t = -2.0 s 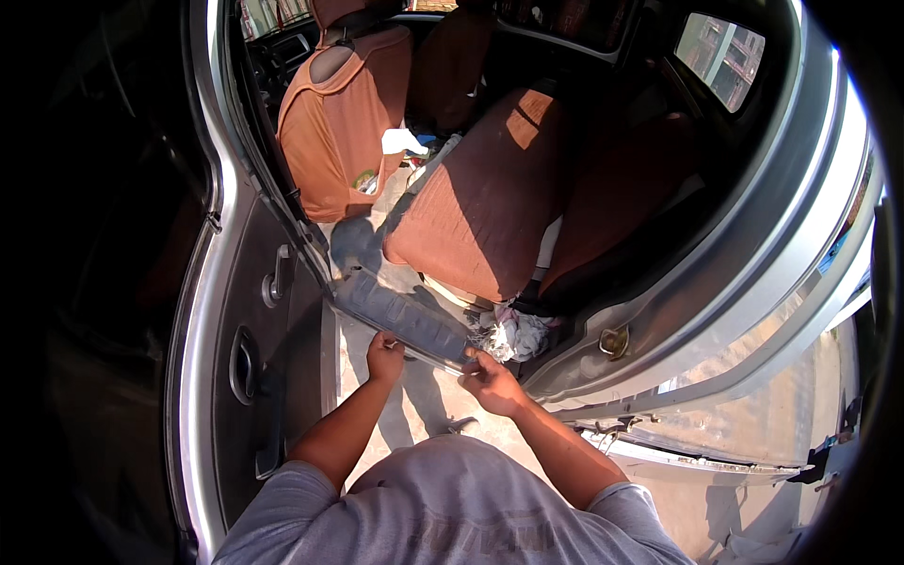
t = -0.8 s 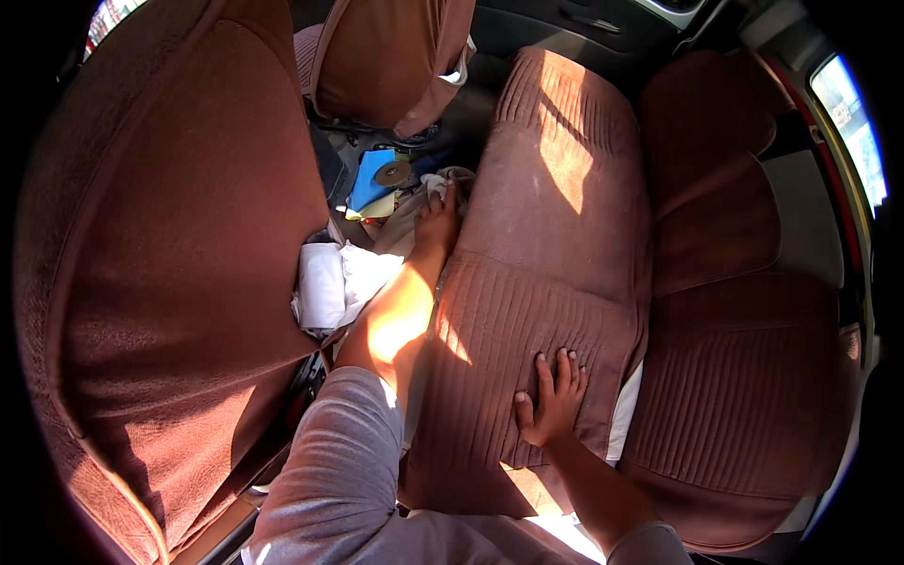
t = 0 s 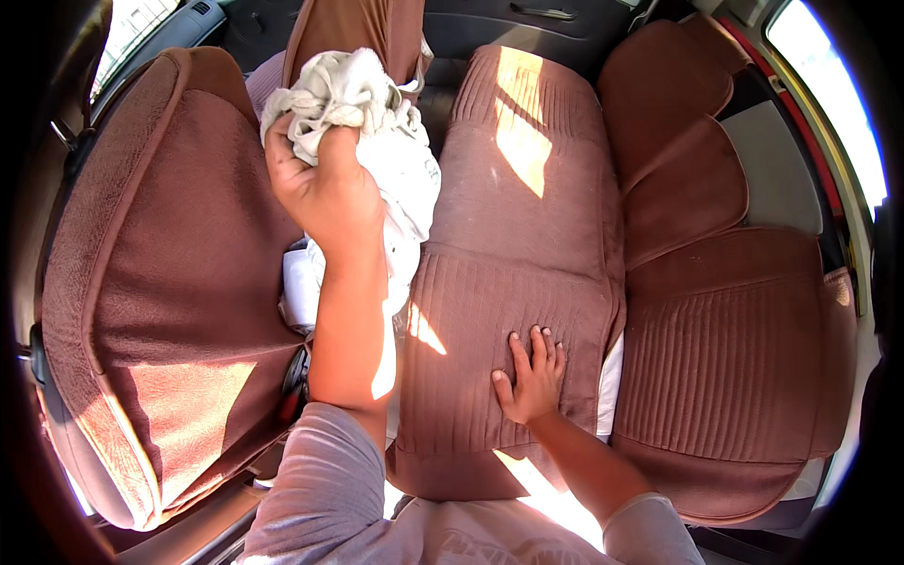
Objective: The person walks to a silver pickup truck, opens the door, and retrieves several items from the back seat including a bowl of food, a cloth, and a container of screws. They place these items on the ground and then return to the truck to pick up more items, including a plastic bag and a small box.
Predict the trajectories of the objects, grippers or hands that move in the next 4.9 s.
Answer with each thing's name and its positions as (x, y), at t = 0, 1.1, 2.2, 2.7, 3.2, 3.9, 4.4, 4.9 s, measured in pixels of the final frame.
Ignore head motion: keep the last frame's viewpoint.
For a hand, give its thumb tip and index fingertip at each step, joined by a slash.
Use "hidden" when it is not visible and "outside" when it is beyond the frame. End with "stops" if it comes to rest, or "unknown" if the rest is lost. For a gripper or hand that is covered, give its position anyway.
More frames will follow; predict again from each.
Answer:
cream canvas bag with rope handles: (374, 148) (605, 293) (605, 293) (605, 293) (605, 293) (593, 288) (620, 284) (605, 291)
blue spray can with red cap: hidden (385, 203) (413, 246) (403, 221) (643, 348) (690, 274) (610, 264) (632, 307)
left hand: (344, 120)/(324, 100) (496, 284)/(491, 287) (421, 262)/(399, 265) (412, 245)/(386, 230) (623, 359)/(623, 301) (581, 226)/(583, 225) (585, 192)/(584, 200) (559, 263)/(561, 255)
right hand: (499, 374)/(516, 338) (521, 416)/(527, 405) (521, 421)/(527, 410) (513, 415)/(521, 405) (661, 339)/(601, 305) (671, 275)/(671, 232) (624, 287)/(634, 226) (533, 405)/(536, 389)

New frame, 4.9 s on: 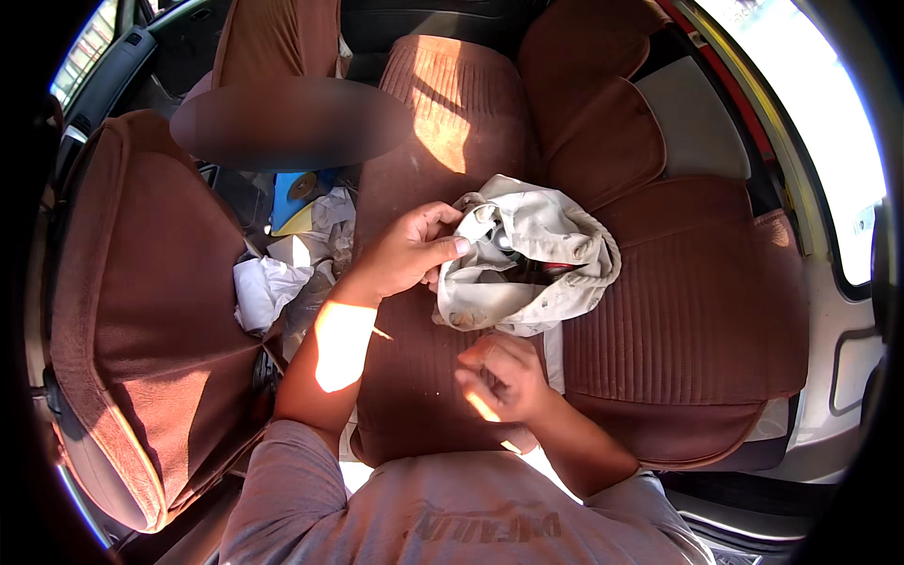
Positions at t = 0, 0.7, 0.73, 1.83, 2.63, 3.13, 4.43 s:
blue angle grinder: (316, 184) (336, 161) (336, 160) (457, 344) (487, 358) (481, 345) (567, 541)
blue and yellow sheets: (291, 206) (291, 206) (291, 206) (291, 206) (322, 176) (335, 270) (397, 349)
left hand: (470, 236)/(474, 229) (333, 172)/(328, 162) (332, 172)/(328, 163) (449, 408)/(449, 379) (329, 207)/(322, 209) (302, 331)/(288, 333) (265, 344)/(272, 329)
right hand: (469, 370)/(468, 354) (462, 374)/(454, 350) (462, 373)/(454, 350) (445, 363)/(446, 337) (493, 372)/(505, 343) (489, 357)/(505, 329) (491, 367)/(474, 354)

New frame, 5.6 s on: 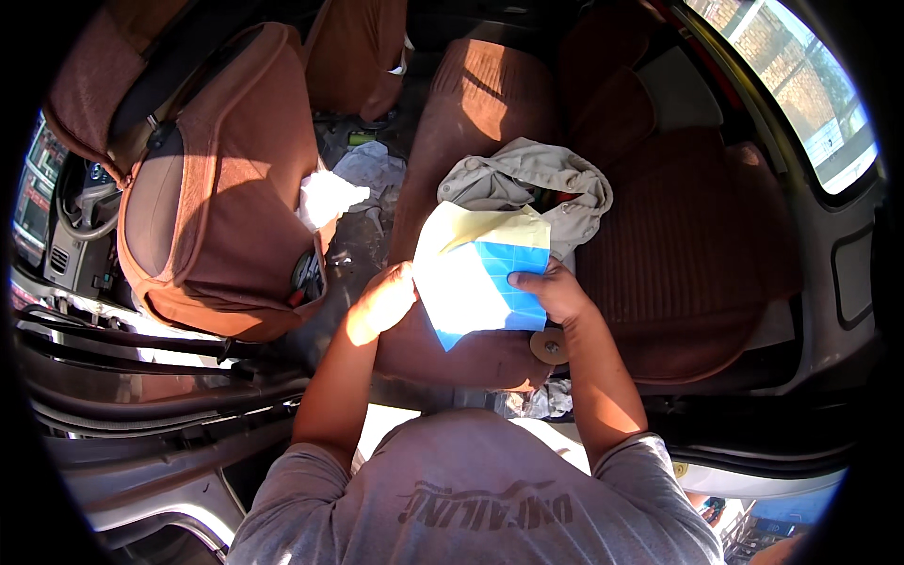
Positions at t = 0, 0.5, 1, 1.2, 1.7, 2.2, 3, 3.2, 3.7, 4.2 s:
blue and yellow sheets: (480, 273) (478, 269) (500, 239) (508, 224) (479, 238) (460, 238) (303, 184) (302, 175) (310, 170) (310, 170)
left hand: (412, 259)/(439, 260) (421, 250)/(426, 243) (432, 253)/(440, 246) (457, 275)/(454, 249) (442, 255)/(449, 239) (428, 261)/(432, 250) (360, 255)/(347, 242) (376, 240)/(362, 222) (385, 145)/(384, 143) (366, 135)/(361, 130)
right hand: (512, 277)/(505, 259) (514, 274)/(506, 261) (591, 247)/(526, 227) (504, 252)/(505, 239) (499, 262)/(490, 251) (459, 253)/(457, 244) (313, 220)/(318, 217) (303, 224)/(318, 220) (415, 300)/(412, 271) (429, 325)/(425, 307)

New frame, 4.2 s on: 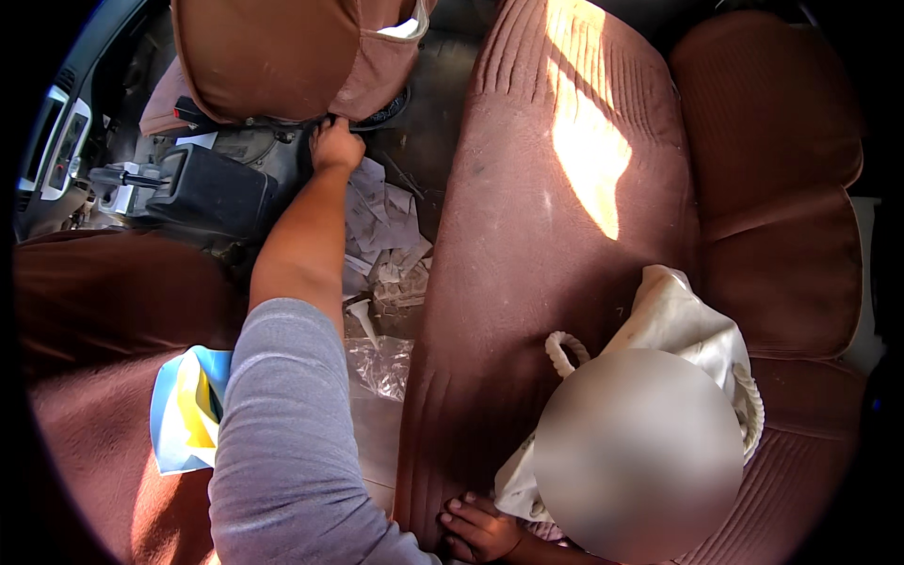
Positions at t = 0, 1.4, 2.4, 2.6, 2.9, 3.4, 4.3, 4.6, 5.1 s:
metal bowl of screws: (374, 113) (546, 257) (580, 264) stops
square LED work light: hidden (492, 174) (625, 187) (655, 136) outside (381, 13) (388, 24) (406, 17) (406, 17)
left hand: (352, 132)/(345, 120) (508, 332)/(507, 317) (612, 253)/(616, 163) (675, 183)/(624, 110) outside outside outside (409, 31)/(403, 49) (357, 215)/(352, 203)

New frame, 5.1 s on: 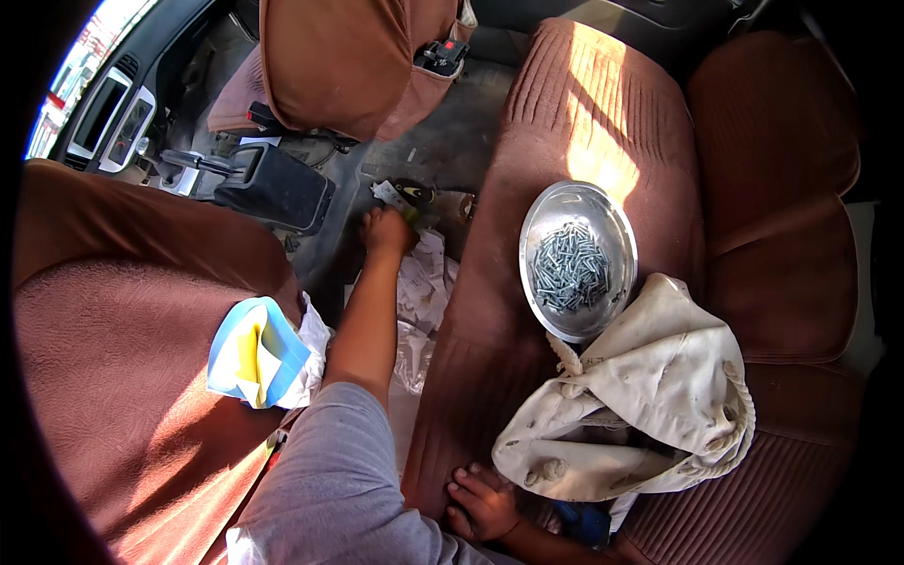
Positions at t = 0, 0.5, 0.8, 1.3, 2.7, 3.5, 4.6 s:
green cylinder and putty knife: (405, 208) (442, 188) (423, 180) (421, 216) (591, 280) stops
small white plastic piece: hidden hidden hidden hidden hidden (639, 435) (613, 408)
left hand: (400, 224)/(396, 213) (430, 200)/(430, 184) (423, 191)/(418, 174) (421, 204)/(433, 170) (423, 356)/(412, 338) (611, 441)/(629, 416) (382, 353)/(374, 339)
right hand: (450, 508)/(451, 489) (455, 510)/(459, 492) (459, 512)/(464, 493) (459, 501)/(460, 479) (463, 502)/(464, 481) (465, 499)/(463, 476) (466, 504)/(470, 481)

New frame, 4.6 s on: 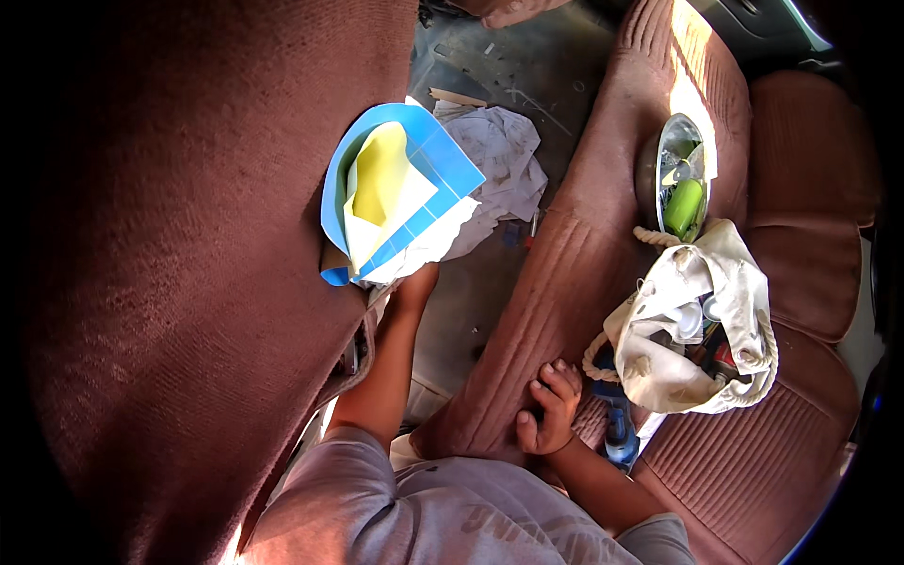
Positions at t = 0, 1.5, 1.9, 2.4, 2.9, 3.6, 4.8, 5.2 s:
clear plastic bag and crumpled papers: (487, 177) (537, 145) (491, 135) (490, 143) (480, 198) (484, 206) (421, 385) (525, 326)
left hand: (437, 238)/(429, 221) (529, 170)/(518, 143) (484, 153)/(466, 126) (484, 149)/(471, 136) (478, 232)/(457, 209) (474, 243)/(460, 209) (434, 417)/(440, 377) (461, 377)/(447, 298)
right hand: (520, 412)/(532, 386) (514, 415)/(522, 388) (513, 416)/(520, 391) (513, 419)/(521, 393) (517, 418)/(526, 392) (518, 416)/(529, 390) (426, 439)/(410, 358) (519, 344)/(521, 316)

